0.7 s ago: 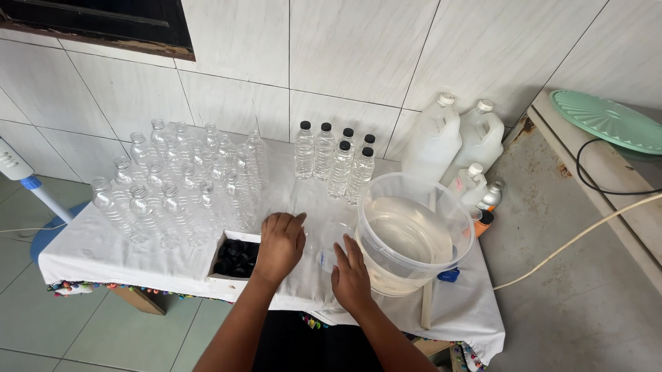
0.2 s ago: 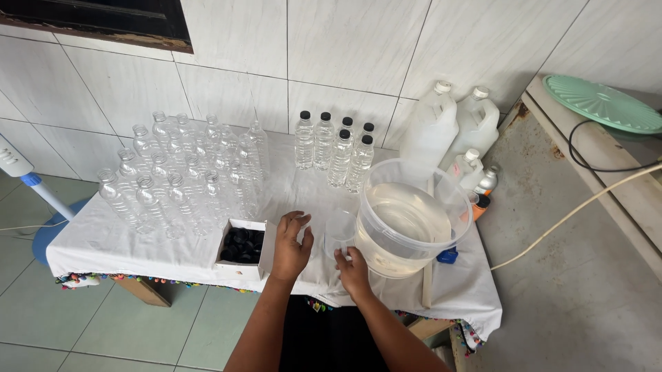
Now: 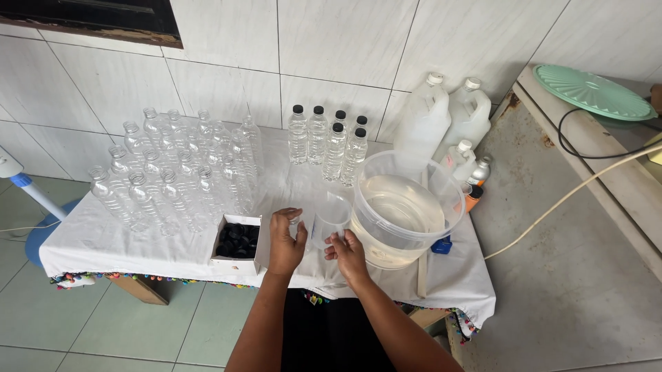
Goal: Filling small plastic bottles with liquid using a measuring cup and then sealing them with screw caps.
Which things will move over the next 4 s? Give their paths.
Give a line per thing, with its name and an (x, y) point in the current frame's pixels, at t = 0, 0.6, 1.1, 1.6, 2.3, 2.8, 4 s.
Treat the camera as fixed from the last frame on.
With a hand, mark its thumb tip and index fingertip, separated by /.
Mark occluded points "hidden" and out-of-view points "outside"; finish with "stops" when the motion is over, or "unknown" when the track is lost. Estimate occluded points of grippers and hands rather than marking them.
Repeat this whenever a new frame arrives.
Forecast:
clear plastic measuring cup: (332, 218) (364, 183) (384, 194) (384, 194) (383, 182) (380, 181) (376, 189)
small clear plastic bottle: (294, 229) (292, 228) (327, 222) (352, 225) (354, 227) (357, 229) (355, 232)
left hand: (299, 223)/(300, 213) (299, 224)/(292, 213) (338, 220)/(329, 208) (364, 223)/(355, 212) (366, 223)/(355, 209) (370, 229)/(356, 213) (369, 230)/(354, 215)
right hand: (333, 234)/(331, 237) (395, 180)/(383, 192) (392, 199)/(397, 200) (394, 184)/(397, 194) (387, 188)/(401, 195) (382, 197)/(397, 200) (380, 206)/(396, 204)

